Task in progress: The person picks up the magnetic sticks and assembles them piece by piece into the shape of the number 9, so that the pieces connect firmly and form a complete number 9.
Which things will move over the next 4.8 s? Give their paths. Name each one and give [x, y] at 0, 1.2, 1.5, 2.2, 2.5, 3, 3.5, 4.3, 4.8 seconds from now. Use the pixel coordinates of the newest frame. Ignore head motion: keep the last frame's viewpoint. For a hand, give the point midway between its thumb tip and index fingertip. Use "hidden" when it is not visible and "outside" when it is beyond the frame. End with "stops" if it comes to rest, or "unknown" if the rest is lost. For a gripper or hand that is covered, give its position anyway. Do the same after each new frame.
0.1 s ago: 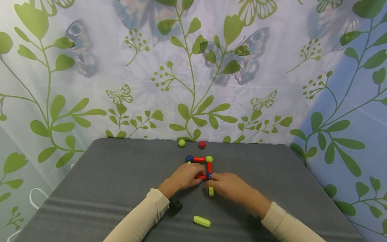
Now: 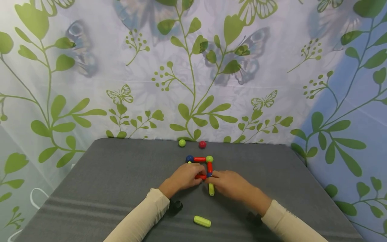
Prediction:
red magnetic ball: [203, 145] [202, 144] [205, 145] [224, 178] [220, 193] [213, 200] stops
left hand: [206, 179] [206, 179] [206, 179] [206, 178] [206, 178] [206, 178] [206, 178] [203, 214] [205, 219]
right hand: [213, 186] [204, 147] [207, 148] [225, 182] [222, 199] [215, 206] stops

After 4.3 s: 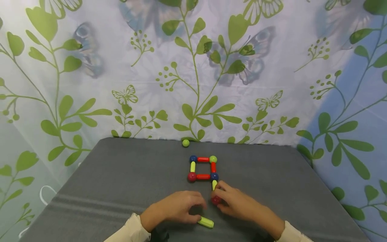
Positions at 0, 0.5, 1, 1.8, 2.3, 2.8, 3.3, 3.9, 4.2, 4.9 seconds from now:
lime green magnetic stick: [205, 222] [206, 219] [202, 198] stops
lime green magnetic ball: [186, 143] [186, 143] [186, 143] [186, 143] [186, 143] [186, 143] [186, 143] [183, 153] [182, 159] [190, 197]
left hand: [206, 214] [208, 220] [203, 200] [204, 201] [204, 194] [187, 149] [192, 144] [185, 155] [185, 162] [193, 200]

